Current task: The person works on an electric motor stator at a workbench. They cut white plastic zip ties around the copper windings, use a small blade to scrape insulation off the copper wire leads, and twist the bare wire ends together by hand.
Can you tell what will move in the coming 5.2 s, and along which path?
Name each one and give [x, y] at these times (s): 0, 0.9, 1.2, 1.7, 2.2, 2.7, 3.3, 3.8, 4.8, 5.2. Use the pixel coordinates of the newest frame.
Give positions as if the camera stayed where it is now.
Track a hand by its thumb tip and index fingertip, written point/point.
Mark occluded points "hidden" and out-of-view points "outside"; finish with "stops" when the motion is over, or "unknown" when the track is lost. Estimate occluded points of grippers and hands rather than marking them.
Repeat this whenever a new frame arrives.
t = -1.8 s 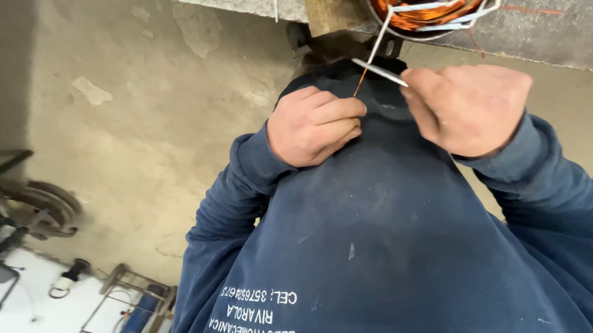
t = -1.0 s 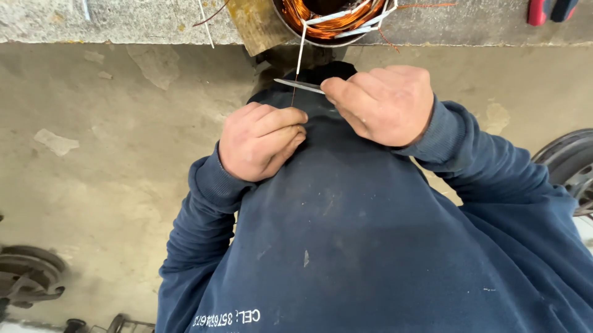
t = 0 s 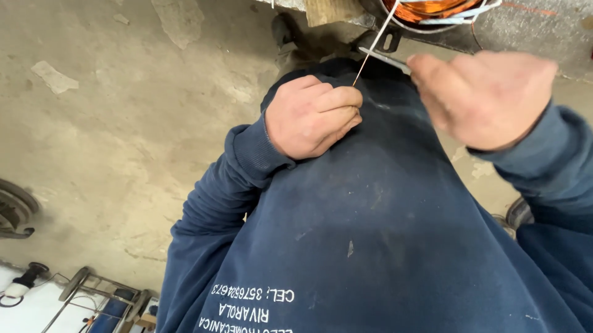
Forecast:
small metal scraping blade: [385, 60] [368, 80] [372, 67] [384, 52] [376, 57] [374, 68] [415, 105] [374, 81] [359, 63] [346, 79]
copper lead with white sleeve: [370, 51] [376, 45] [376, 46] [376, 50] [369, 50] [365, 55] [376, 55] [387, 54] [380, 59] [369, 59]
left hand: [359, 121]/[353, 114] [348, 111]/[333, 100] [353, 112]/[336, 97] [370, 119]/[364, 117] [325, 101]/[340, 122] [327, 107]/[341, 128] [353, 121]/[364, 126] [371, 123]/[374, 124] [325, 103]/[338, 127] [315, 100]/[330, 129]
right hand: [420, 87]/[407, 70] [421, 103]/[402, 80] [415, 91]/[404, 75] [417, 83]/[404, 59] [402, 81]/[397, 66] [409, 86]/[399, 70] [428, 117]/[422, 108] [393, 99]/[391, 71] [386, 83]/[379, 62] [366, 80]/[361, 60]

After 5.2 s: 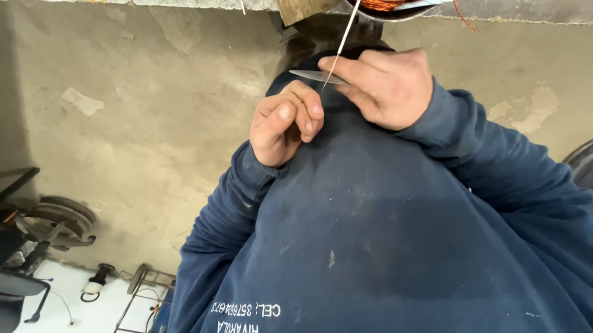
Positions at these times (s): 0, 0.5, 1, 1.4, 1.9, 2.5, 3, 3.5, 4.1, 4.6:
small metal scraping blade: [319, 77] [427, 59] [377, 57] [373, 49] [358, 56] [345, 82] [361, 71] [382, 88] [367, 66] [405, 72]
copper lead with white sleeve: [338, 54] [373, 39] [398, 25] [391, 32] [358, 52] [353, 60] [348, 62] [375, 62] [372, 52] [364, 45]
left hand: [284, 105]/[306, 132] [349, 123]/[343, 109] [367, 116]/[358, 99] [361, 127]/[353, 116] [299, 101]/[315, 129] [300, 104]/[310, 134] [301, 107]/[310, 138] [352, 121]/[357, 136] [348, 120]/[354, 132] [293, 89]/[314, 107]
right hand: [343, 74]/[331, 55] [454, 85]/[448, 54] [416, 73]/[398, 52] [416, 78]/[396, 53] [377, 76]/[377, 63] [374, 81]/[376, 84] [388, 81]/[386, 67] [385, 108]/[374, 90] [390, 87]/[387, 61] [407, 84]/[414, 59]

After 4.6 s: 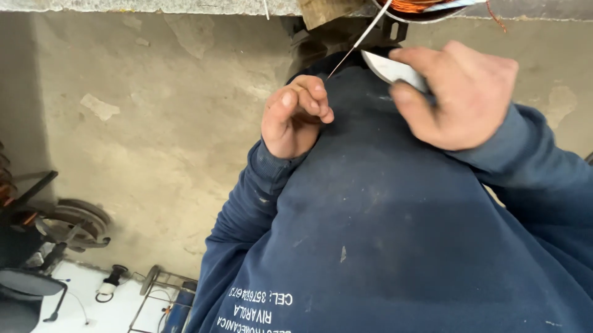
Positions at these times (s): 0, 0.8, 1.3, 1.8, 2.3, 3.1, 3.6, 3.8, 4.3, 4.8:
small metal scraping blade: [394, 70] [338, 78] [352, 66] [349, 70] [410, 70] [350, 79] [370, 73] [373, 67] outside outside
copper lead with white sleeve: [355, 46] [351, 46] [355, 49] [352, 55] [355, 55] [362, 56] [395, 47] [399, 43] [361, 64] [355, 66]
left hand: [289, 94]/[310, 110] [333, 114]/[338, 114] [341, 113]/[341, 110] [304, 105]/[320, 129] [345, 123]/[349, 127] [340, 118]/[345, 126] [367, 128]/[356, 111] [368, 128]/[357, 113] [330, 127]/[334, 139] [320, 128]/[332, 144]
right hand: [397, 81]/[400, 56] [370, 89]/[357, 73] [392, 87]/[382, 78] [389, 84]/[375, 70] [402, 86]/[415, 60] [369, 90]/[359, 63] [420, 86]/[396, 60] [426, 85]/[399, 61] outside outside

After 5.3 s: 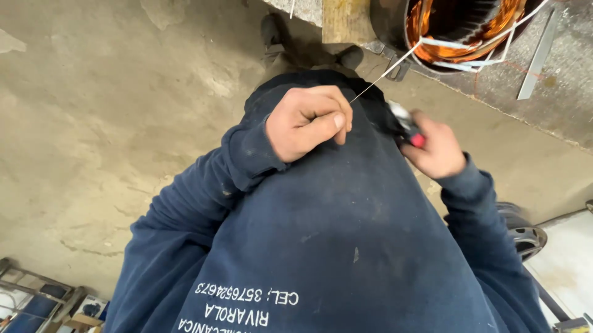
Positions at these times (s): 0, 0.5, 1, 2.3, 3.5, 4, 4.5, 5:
small metal scraping blade: [539, 54] [539, 54] [539, 54] [539, 54] [539, 54] [483, 29] [433, 52] outside
red and black cutting pliers: [408, 127] [380, 113] [375, 112] [539, 38] stops
copper lead with white sleeve: [383, 75] [379, 72] [379, 73] [326, 66] stops
copper lead with white sleeve: outside outside outside outside outside outside [310, 14] [290, 13]
left hand: [340, 118]/[338, 139] [338, 115]/[335, 136] [334, 118]/[332, 138] [380, 170]/[356, 187] [223, 146]/[222, 126] [291, 68]/[311, 46] [260, 94]/[263, 81] [234, 92]/[220, 73]
right hand: [402, 147]/[396, 127] [382, 133]/[374, 94] [382, 130]/[375, 103] [395, 161]/[400, 135] outside [444, 60]/[485, 30] [434, 83]/[448, 72] [301, 57]/[297, 18]

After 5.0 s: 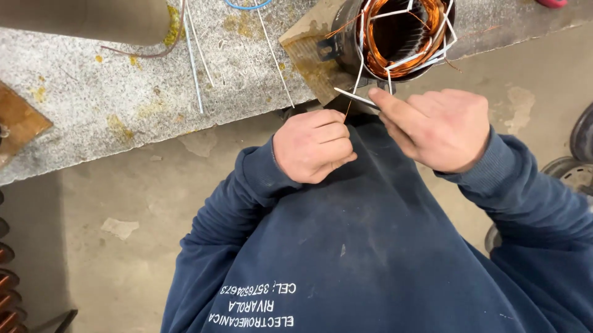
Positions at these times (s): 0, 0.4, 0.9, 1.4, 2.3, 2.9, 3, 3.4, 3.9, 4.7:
small metal scraping blade: [357, 98] [351, 105] [375, 87] [394, 119] [375, 107] [374, 113] [381, 104] [375, 114] [392, 133] [343, 95]
copper lead with white sleeve: [354, 93] [353, 97] [350, 94] [355, 94] [350, 98] [347, 102] [345, 104] [347, 107] [348, 107] [344, 102]
left hand: [354, 158]/[343, 149] [352, 157]/[339, 150] [351, 154]/[340, 148] [331, 127]/[336, 142] [342, 131]/[340, 147] [342, 135]/[338, 151] [342, 136]/[338, 152] [343, 140]/[341, 154] [262, 117]/[292, 115] [327, 133]/[318, 145]
right hand: [389, 114]/[379, 94] [389, 127]/[372, 106] [390, 121]/[382, 104] [392, 138]/[395, 129] [375, 124]/[378, 110] [378, 134]/[379, 122] [380, 134]/[379, 121] [380, 136]/[381, 125] [382, 157]/[382, 139] [354, 127]/[346, 110]

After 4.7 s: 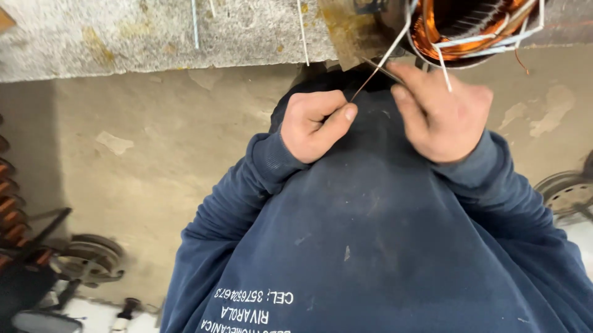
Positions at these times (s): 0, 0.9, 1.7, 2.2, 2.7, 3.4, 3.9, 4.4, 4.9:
small metal scraping blade: [382, 70] [378, 69] [508, 70] [410, 66] [401, 81] [420, 65] [419, 69] [426, 64] [427, 62]
copper lead with white sleeve: [380, 65] [385, 61] [425, 43] [436, 34] [413, 49] [420, 40] [422, 37] [413, 35] [403, 39]
left hand: [352, 108]/[339, 120] [348, 109]/[333, 122] [387, 120]/[391, 109] [387, 107]/[380, 92] [379, 111]/[382, 95] [398, 111]/[391, 105] [394, 105]/[391, 105] [367, 79]/[374, 99] [361, 80]/[373, 92]
right hand: [388, 102]/[381, 81] [391, 95]/[384, 75] [520, 103]/[522, 77] [460, 89]/[443, 61] [454, 115]/[442, 80] [447, 95]/[446, 78] [444, 95]/[444, 77] [444, 88]/[448, 73] [450, 83]/[457, 69]

